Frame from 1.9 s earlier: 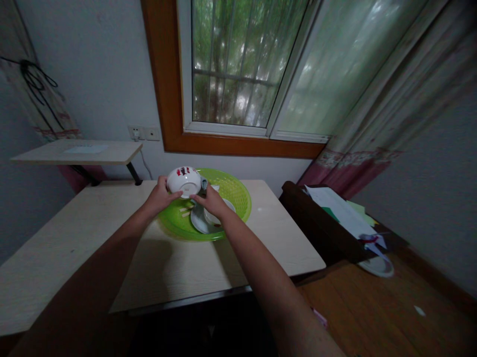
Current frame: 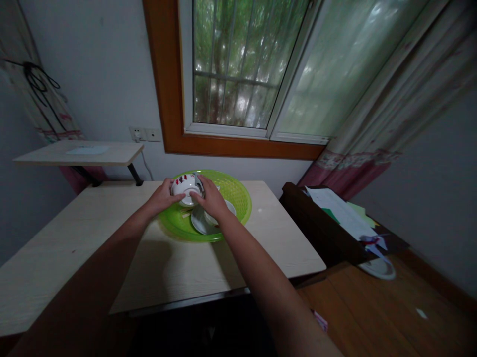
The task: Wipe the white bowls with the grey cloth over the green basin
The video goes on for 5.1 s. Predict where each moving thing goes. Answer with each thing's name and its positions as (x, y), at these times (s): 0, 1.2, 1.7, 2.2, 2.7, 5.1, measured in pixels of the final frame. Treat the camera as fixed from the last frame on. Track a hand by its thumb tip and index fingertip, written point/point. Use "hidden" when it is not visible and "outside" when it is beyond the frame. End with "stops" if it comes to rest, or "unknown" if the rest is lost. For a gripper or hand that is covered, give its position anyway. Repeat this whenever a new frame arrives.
grey cloth: (200, 183) (203, 188) (203, 189) (189, 185) (180, 190) (188, 197)
left hand: (185, 196)/(177, 184) (179, 184)/(177, 179) (181, 176)/(183, 184) unknown
right hand: (191, 194)/(196, 175) (194, 193)/(198, 181) (193, 192)/(196, 181) (193, 192)/(192, 188) (185, 210)/(177, 200) (191, 210)/(189, 202)

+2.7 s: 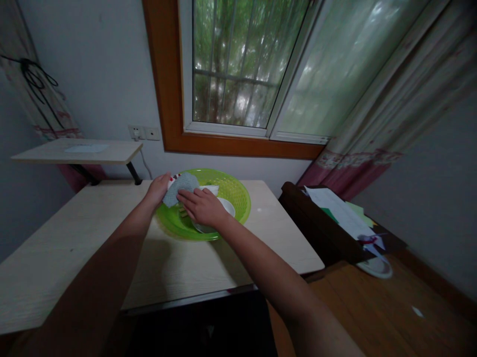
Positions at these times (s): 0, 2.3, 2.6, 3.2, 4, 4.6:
white bowl with red and black pattern: (177, 185) (180, 189) (180, 191) (180, 193) stops
grey cloth: (180, 188) (187, 196) (177, 198) (189, 200) (204, 191) (194, 211)
right hand: (185, 209)/(177, 199) (191, 209)/(188, 200) (188, 217)/(179, 202) (195, 205)/(190, 190) (211, 191)/(210, 183) (198, 209)/(193, 207)

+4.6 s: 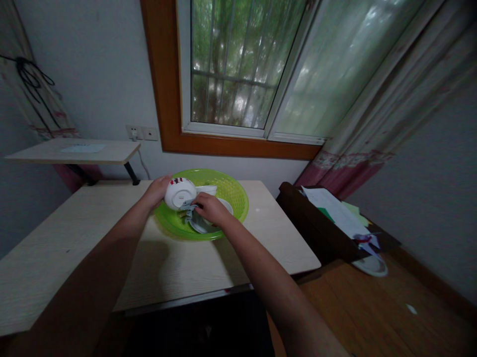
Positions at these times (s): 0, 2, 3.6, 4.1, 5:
white bowl with red and black pattern: (180, 193) (184, 205) (179, 205) stops
grey cloth: (192, 211) (211, 203) (197, 183) (210, 171) (194, 179)
white bowl: hidden (210, 206) (196, 186) (195, 185) (195, 182)
left hand: (174, 175)/(176, 182) (193, 209)/(185, 212) unknown
right hand: (196, 209)/(190, 207) (223, 200)/(224, 195) (213, 182)/(212, 180) (219, 170)/(219, 166) (181, 200)/(187, 181)

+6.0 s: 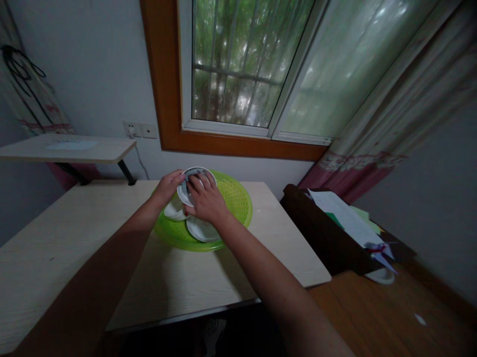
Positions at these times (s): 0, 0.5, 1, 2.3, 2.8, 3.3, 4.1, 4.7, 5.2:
grey cloth: (195, 179) (199, 177) (188, 184) (192, 180) (192, 186) (192, 183) (186, 192) (195, 184) (183, 189)
left hand: (186, 176)/(191, 175) (180, 173)/(185, 173) (185, 176)/(189, 178) (184, 176)/(189, 179) (182, 174)/(184, 180) (184, 177)/(186, 182) (182, 175)/(184, 181) (182, 175)/(186, 179) (182, 175)/(183, 182)
right hand: (184, 207)/(186, 183) (184, 202)/(197, 187) (183, 208)/(182, 193) (184, 207)/(186, 184) (183, 204)/(194, 193) (183, 208)/(183, 188) (182, 207)/(187, 199) (183, 204)/(193, 187) (184, 208)/(179, 196)

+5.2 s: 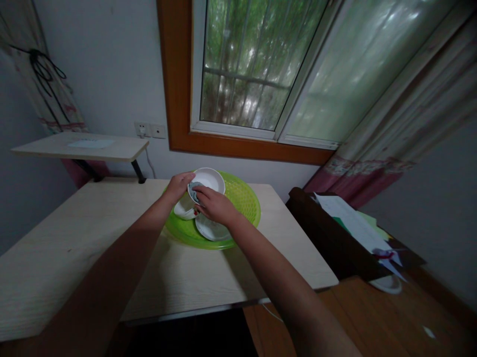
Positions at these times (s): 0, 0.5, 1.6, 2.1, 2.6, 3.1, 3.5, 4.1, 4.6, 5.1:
grey cloth: (195, 188) (196, 194) (202, 193) (205, 186) (203, 188) (207, 183) (199, 189) (207, 184) (196, 187) (203, 188)
left hand: (195, 175)/(195, 181) (192, 173)/(195, 178) (191, 172)/(195, 173) (192, 172)/(193, 169) (193, 174)/(194, 169) (193, 173)/(195, 171) (194, 173)/(195, 171) (193, 173)/(195, 170) (190, 169)/(190, 167) (193, 172)/(195, 165)
right hand: (196, 206)/(192, 195) (200, 204)/(195, 197) (197, 203)/(201, 199) (200, 196)/(203, 194) (198, 201)/(197, 197) (203, 202)/(204, 189) (203, 201)/(198, 192) (206, 196)/(205, 194) (200, 204)/(194, 193) (202, 198)/(201, 196)

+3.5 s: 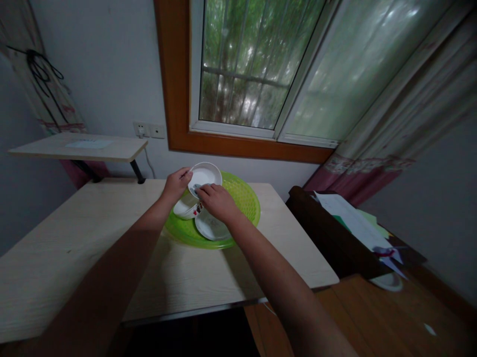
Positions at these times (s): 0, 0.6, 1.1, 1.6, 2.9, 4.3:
grey cloth: (198, 188) (206, 183) (195, 187) (202, 187) (196, 187) (197, 185)

